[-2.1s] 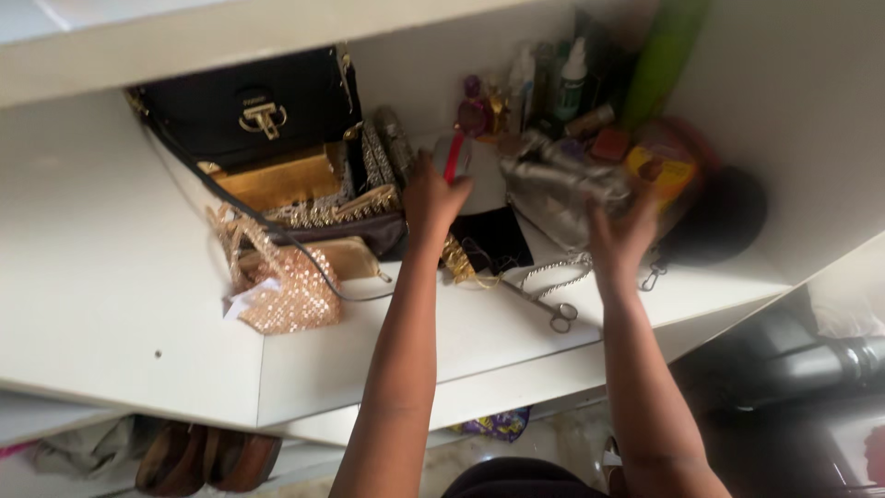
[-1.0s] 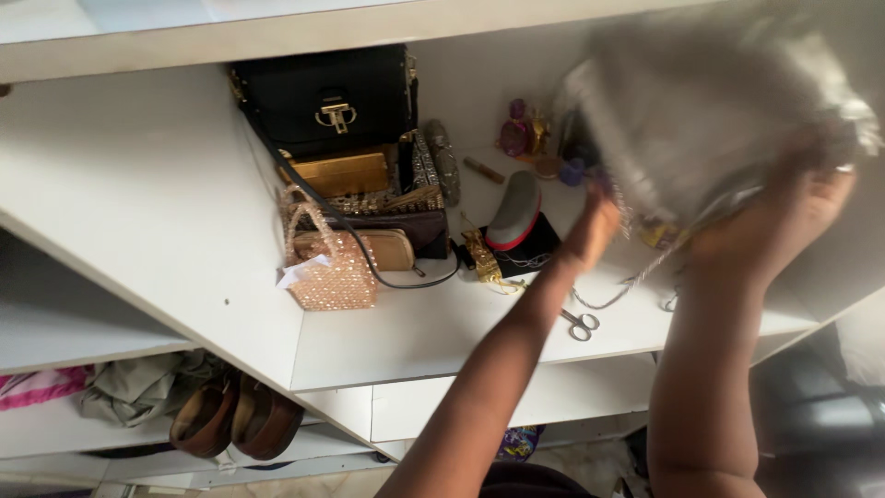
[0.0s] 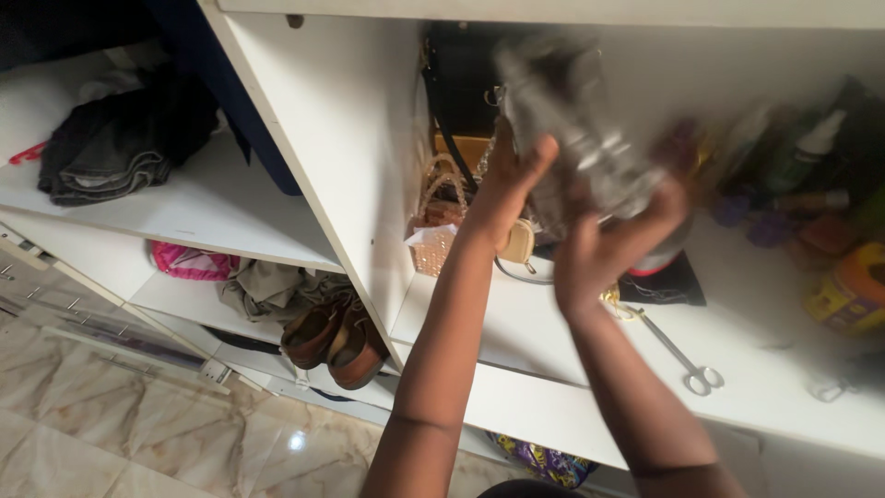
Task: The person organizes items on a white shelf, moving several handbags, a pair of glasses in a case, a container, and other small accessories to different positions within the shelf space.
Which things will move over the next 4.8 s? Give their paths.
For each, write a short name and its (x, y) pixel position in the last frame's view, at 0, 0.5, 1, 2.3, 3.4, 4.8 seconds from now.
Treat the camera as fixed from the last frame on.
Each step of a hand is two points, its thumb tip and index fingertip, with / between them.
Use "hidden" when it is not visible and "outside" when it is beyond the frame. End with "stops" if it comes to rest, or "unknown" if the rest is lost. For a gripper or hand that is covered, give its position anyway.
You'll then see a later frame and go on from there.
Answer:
silver drawstring handbag: (570, 145) (503, 238) (451, 298) (446, 287) stops
grey glasses case with red zip: (661, 252) (661, 252) (661, 252) (656, 225) (653, 171) (620, 156)
black glasses case: outside outside outside outside outside (648, 163)
left hand: (537, 149)/(500, 119) (473, 206)/(477, 200) (440, 235)/(461, 233) (647, 264)/(637, 237) (656, 200)/(631, 182) (607, 188)/(603, 177)
right hand: (584, 191)/(657, 176) (550, 254)/(581, 218) (501, 328)/(526, 294) (715, 280)/(737, 273) (788, 311)/outside (646, 175)/(658, 178)

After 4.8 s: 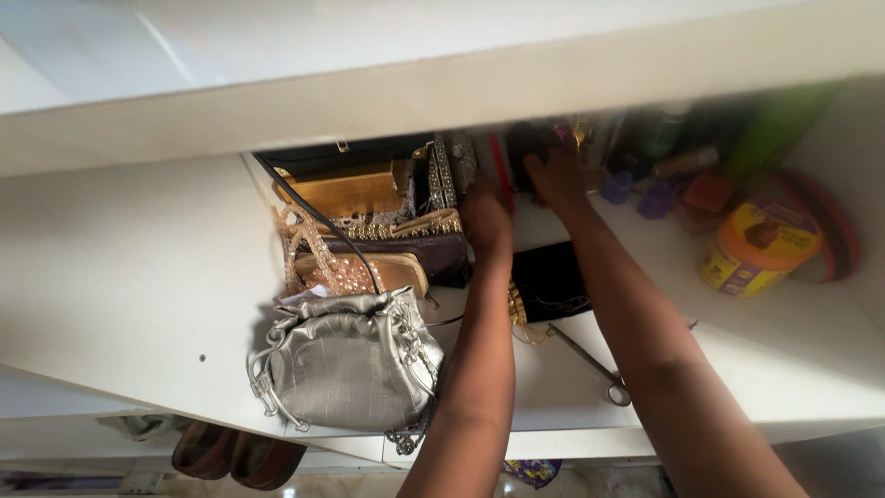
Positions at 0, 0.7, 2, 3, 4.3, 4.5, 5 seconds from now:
grey glasses case with red zip: (491, 163) hidden (507, 187) stops
black pouch with gold top: (548, 282) (548, 282) (545, 268) (551, 360) (668, 390) (679, 320) (646, 261)
metal scissors: (596, 367) (596, 367) (682, 364) (654, 337) stops
left hand: (493, 189)/(486, 177) (520, 157)/(515, 138) (480, 279)/(490, 262) (486, 325)/(506, 326) (692, 323)/(680, 299) (680, 249)/(677, 238) (579, 208)/(572, 180)
right hand: (529, 161)/(542, 158) (538, 182)/(550, 194) (601, 312)/(604, 299) (551, 369)/(564, 354) (745, 333)/(771, 319) (659, 333)/(659, 281) (636, 254)/(652, 226)

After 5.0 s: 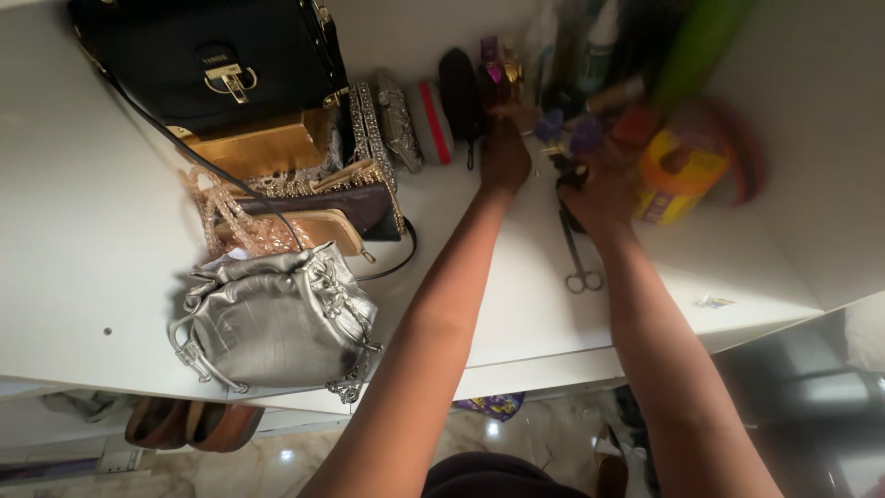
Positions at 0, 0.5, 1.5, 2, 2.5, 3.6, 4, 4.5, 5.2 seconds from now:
black pouch with gold top: (574, 191) (573, 191) (575, 196) (567, 194) (566, 195) (567, 211) (566, 205) stops
green spray bottle with white cap: (597, 53) (597, 53) (597, 53) (597, 53) (597, 53) (597, 53) (597, 53) (597, 53) (610, 31)
left hand: (515, 142)/(507, 112) (528, 159)/(526, 151) (518, 122)/(517, 115) (527, 111)/(527, 105) (584, 82)/(579, 73) (631, 66)/(613, 53) (632, 85)/(620, 62) (621, 92)/(601, 77) (606, 73)/(590, 75)
right hand: (563, 184)/(576, 153) (561, 186)/(571, 157) (565, 186)/(578, 159) (557, 183)/(572, 155) (555, 180)/(570, 154) (545, 187)/(566, 162) (551, 183)/(567, 169) (552, 183)/(564, 166) (555, 182)/(574, 159)

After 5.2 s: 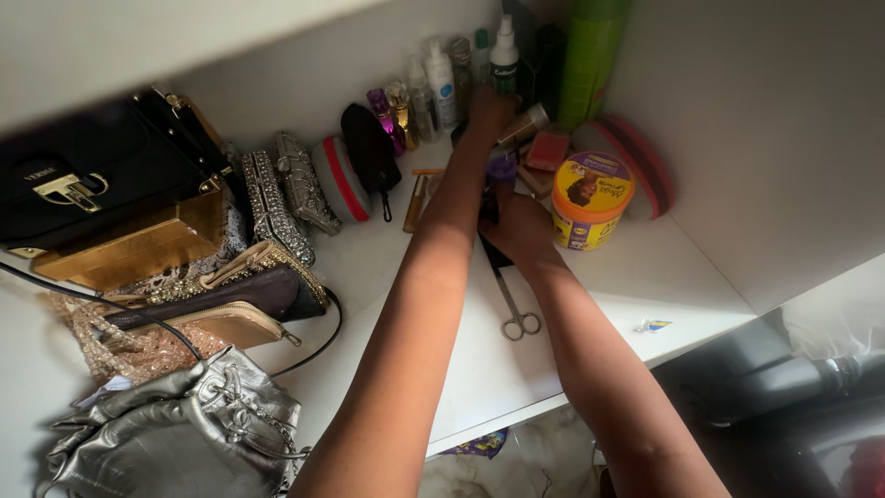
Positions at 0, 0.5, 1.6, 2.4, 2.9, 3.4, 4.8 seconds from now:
black pouch with gold top: (495, 238) (492, 238) (491, 237) (490, 242) (493, 244) (493, 244) (456, 260)
beige foundation bottle: (523, 126) (523, 126) (492, 98) (507, 105) stops
pair of small purple jars: (501, 167) (501, 167) (501, 167) (501, 167) (501, 167) (470, 129) (413, 143)
green spray bottle with white cap: (505, 64) (488, 71) stops
small round black jar: (462, 137) hidden hidden (485, 129) (477, 130) stops
orange makeup pencils: (416, 201) (416, 201) (416, 201) (416, 201) hidden hidden (403, 187)
left hand: (518, 97)/(504, 99) (479, 101)/(461, 106) (501, 103)/(486, 93) (485, 136)/(473, 129) (490, 155)/(486, 137) (482, 142)/(473, 131) (409, 193)/(415, 187)
right hand: (479, 220)/(494, 193) (482, 222)/(491, 200) (481, 225)/(491, 196) (479, 227)/(486, 205) (482, 233)/(488, 207) (483, 230)/(493, 209) (469, 185)/(477, 168)

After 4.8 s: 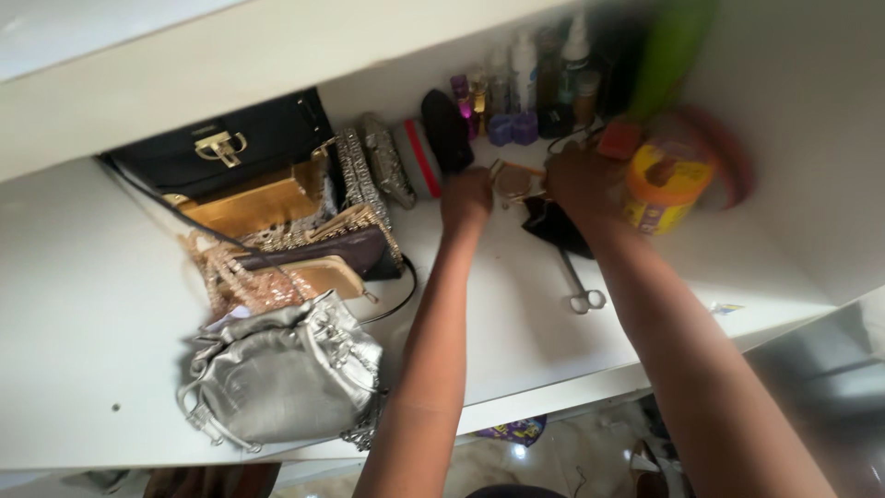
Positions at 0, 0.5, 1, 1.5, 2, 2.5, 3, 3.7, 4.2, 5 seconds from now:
grey glasses case with red zip: (722, 155) (722, 155) (722, 155) (722, 155) (722, 155) (702, 152) (695, 183) (486, 167) (521, 195) (487, 188)
yellow and orange tub: (665, 184) (665, 184) (665, 184) (665, 184) (683, 180) (697, 219) (752, 250) (761, 215) stops
pink makeup compacts: (618, 141) (618, 141) (618, 141) (618, 141) (618, 141) (618, 141) (618, 141) (620, 146) (643, 152) (679, 161)
orange makeup pencils: (494, 173) (486, 157) (487, 151) (486, 157) (485, 163) stops
left hand: (483, 186)/(488, 180) (488, 196)/(483, 190) (482, 194)/(481, 185) (477, 165)/(477, 173) (496, 162)/(488, 166) (689, 159)/(684, 137) (722, 151)/(714, 119) (484, 148)/(477, 99) (534, 170)/(531, 129) (501, 158)/(499, 119)
right hand: (548, 178)/(556, 163) (509, 195)/(514, 172) (495, 174)/(507, 168) (477, 168)/(480, 145) (603, 168)/(609, 128) (665, 245)/(701, 184) (706, 260)/(761, 225) (579, 187)/(602, 148) (646, 197)/(660, 177) (595, 128)/(599, 123)

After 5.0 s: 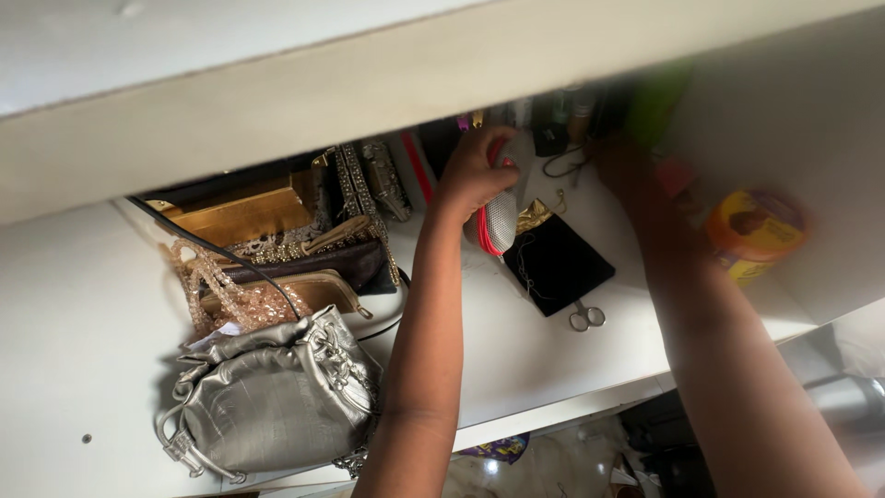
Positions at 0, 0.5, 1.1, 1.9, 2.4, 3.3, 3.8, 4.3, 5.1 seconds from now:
grey glasses case with red zip: (498, 201) (507, 196) (477, 190) outside hidden (541, 412) (467, 335) (448, 326) (448, 326)
black pouch with gold top: (556, 263) (556, 263) (556, 263) (556, 263) (556, 263) (556, 263) (534, 260) (600, 296) (677, 350)
thin black cable: (570, 160) (698, 78) outside hidden hidden hidden hidden hidden hidden
left hand: (516, 172)/(513, 132) (519, 176)/(516, 132) (486, 167)/(483, 117) outside unknown
right hand: (593, 143)/(596, 138) (650, 111)/(647, 100) (677, 52)/(667, 54) outside unknown

